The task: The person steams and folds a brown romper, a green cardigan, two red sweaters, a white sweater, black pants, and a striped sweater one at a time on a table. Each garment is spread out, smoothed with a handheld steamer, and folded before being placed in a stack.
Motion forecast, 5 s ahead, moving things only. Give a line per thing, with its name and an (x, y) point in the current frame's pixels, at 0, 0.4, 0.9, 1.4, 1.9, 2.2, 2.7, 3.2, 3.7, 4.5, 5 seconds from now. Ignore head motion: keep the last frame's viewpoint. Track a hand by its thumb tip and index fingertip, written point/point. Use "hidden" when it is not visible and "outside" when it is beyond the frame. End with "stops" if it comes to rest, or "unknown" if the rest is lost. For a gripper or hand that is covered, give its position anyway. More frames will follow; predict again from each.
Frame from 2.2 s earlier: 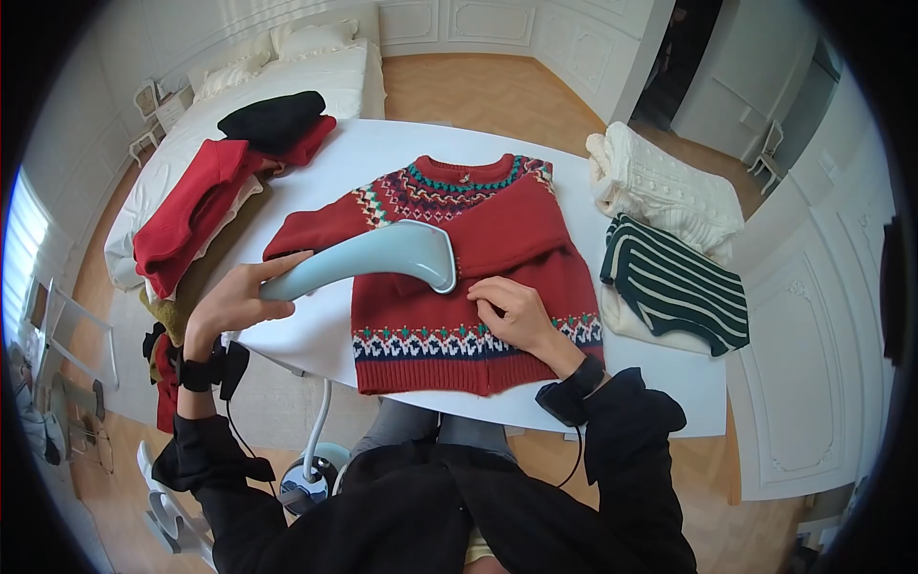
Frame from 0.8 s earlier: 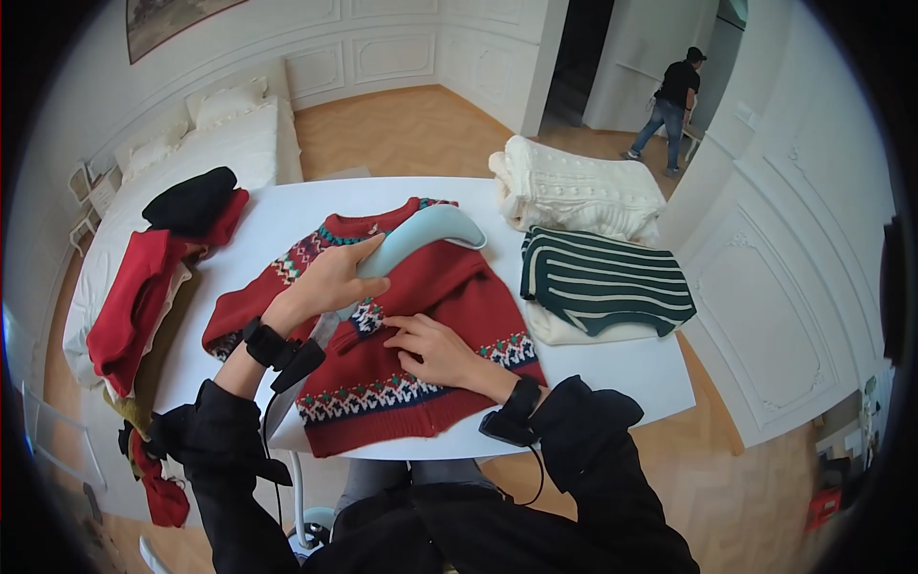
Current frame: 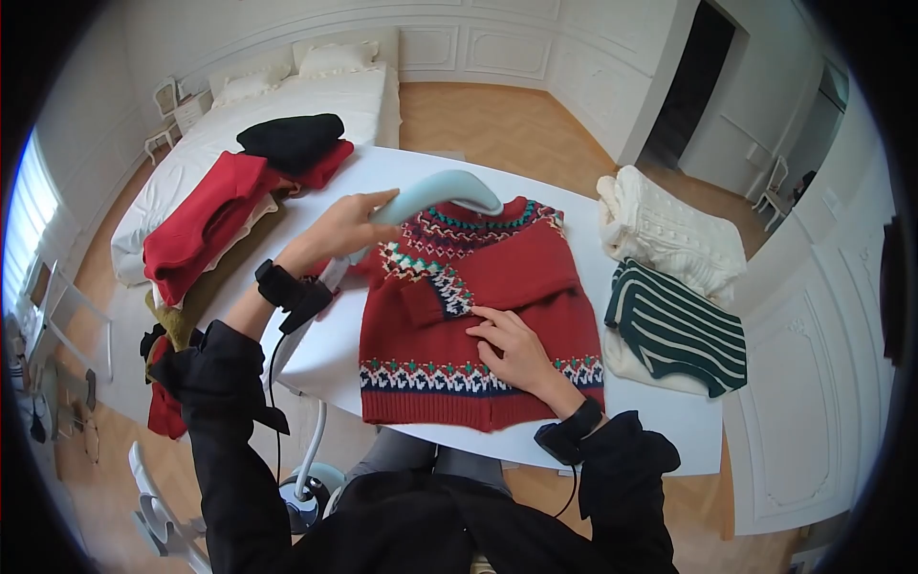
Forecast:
light blue handheld steamer: (433, 189) (364, 143) (370, 135) (376, 141) (373, 149) stops
left hand: (394, 233)/(397, 194) (347, 175)/(340, 152) (357, 160)/(350, 144) (365, 168)/(357, 151) (428, 246)/(443, 217) (438, 313)/(467, 283) (448, 216)/(489, 197) (428, 241)/(467, 234) (412, 273)/(442, 251) (354, 272)/(371, 255) (411, 254)/(426, 248)
right hand: (484, 345)/(477, 333) (483, 343)/(475, 331) (483, 339)/(475, 327) (482, 338)/(475, 326) (486, 338)/(478, 328) (496, 333)/(487, 324) (509, 284)/(514, 267) (534, 277)/(541, 260) (531, 298)/(537, 298) (530, 295)/(543, 286) (527, 290)/(539, 283)

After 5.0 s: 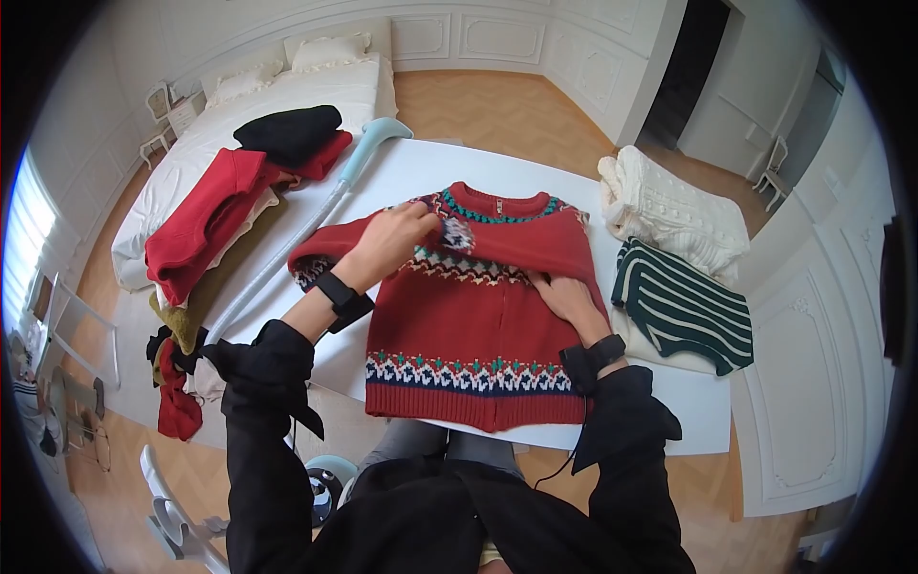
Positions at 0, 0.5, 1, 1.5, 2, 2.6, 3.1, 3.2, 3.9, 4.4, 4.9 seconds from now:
left hand: (415, 239)/(429, 233) (366, 266)/(372, 236) (377, 228)/(349, 192) (464, 300)/(483, 263) (464, 277)/(480, 254) (460, 256)/(475, 243) (477, 261)/(482, 254) (474, 252)/(478, 246) (493, 275)/(509, 259) (450, 210)/(458, 197) (428, 216)/(413, 196)
right hand: (533, 272)/(544, 265) (528, 275)/(541, 276) (528, 274)/(541, 276) (529, 276)/(541, 277) (528, 274)/(537, 271) (528, 278)/(537, 272) (529, 276)/(536, 275) (528, 274)/(534, 272) (529, 281)/(540, 287) (565, 237)/(585, 219) (560, 234)/(581, 217)

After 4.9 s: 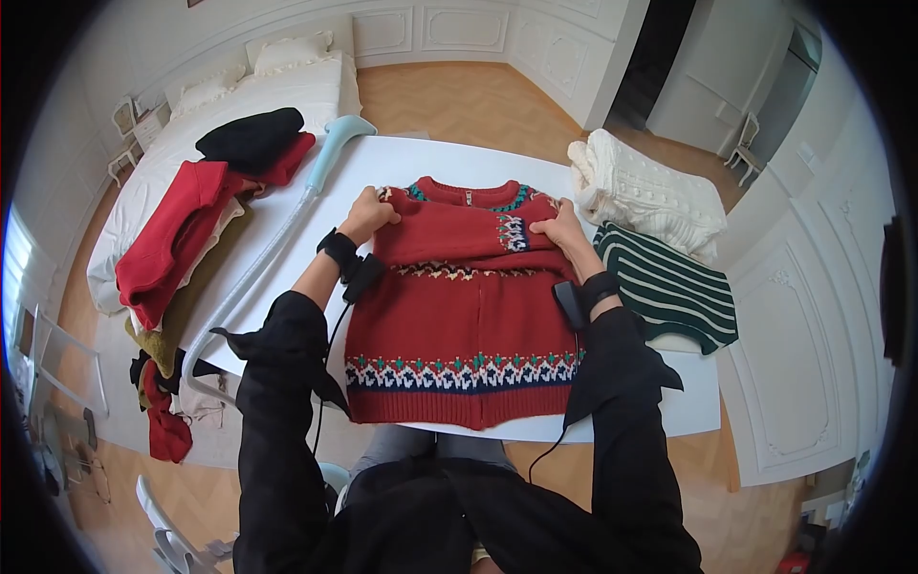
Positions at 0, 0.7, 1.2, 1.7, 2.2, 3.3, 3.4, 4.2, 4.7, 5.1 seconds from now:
red patterned knit sweater: (466, 298) (469, 327) (469, 338) (459, 333) (450, 332) (376, 309) (327, 289) (171, 198) (179, 202) (179, 202)
left hand: (397, 214)/(380, 195) (345, 307)/(360, 297) (323, 326)/(350, 328) (362, 267)/(355, 255) (364, 323)/(345, 303) (265, 330)/(278, 285) (210, 299)/(219, 256) (156, 251)/(153, 229) (268, 248)/(276, 225) (435, 312)/(447, 295)
right hand: (533, 223)/(554, 204) (580, 333)/(575, 325) (596, 352)/(586, 341) (574, 361)/(586, 326) (567, 300)/(565, 271) (495, 213)/(488, 183) (446, 190)/(439, 161) (363, 259)/(357, 249) (605, 317)/(607, 283) (659, 287)/(663, 278)

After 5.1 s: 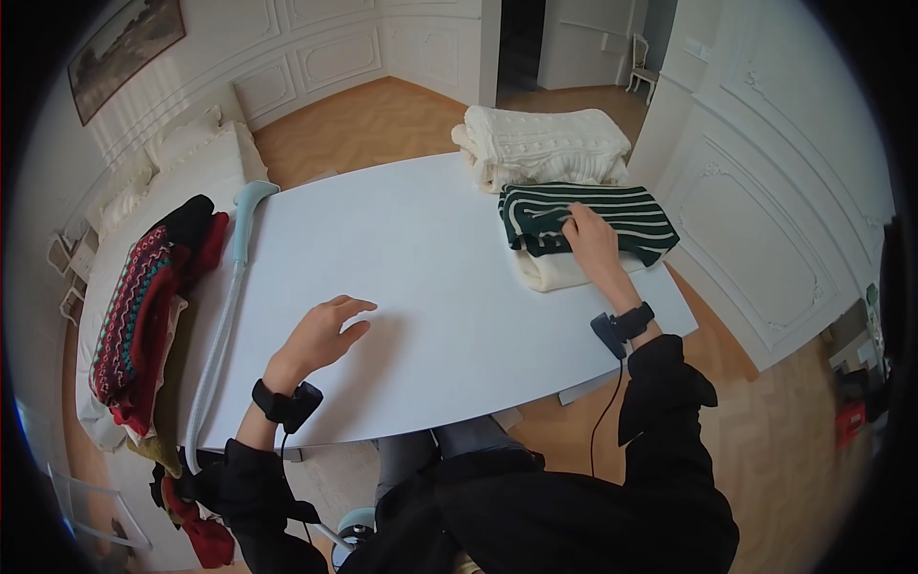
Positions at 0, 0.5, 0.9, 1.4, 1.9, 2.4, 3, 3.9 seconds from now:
green and white striped sweater: (585, 220) (491, 298) (390, 288) (328, 294) (377, 333) (368, 324) (360, 273) (369, 276)
left hand: (365, 325)/(371, 306) (389, 315)/(395, 286) (302, 280)/(306, 256) (205, 260)/(202, 217) (318, 306)/(309, 283) (295, 303)/(298, 289) (357, 342)/(359, 322) (337, 360)/(329, 324)
right hand: (568, 222)/(569, 213) (403, 318)/(392, 286) (453, 339)/(428, 319) (492, 206)/(485, 210) (435, 290)/(435, 260) (474, 220)/(464, 214) (466, 293)/(463, 264) (500, 309)/(490, 294)

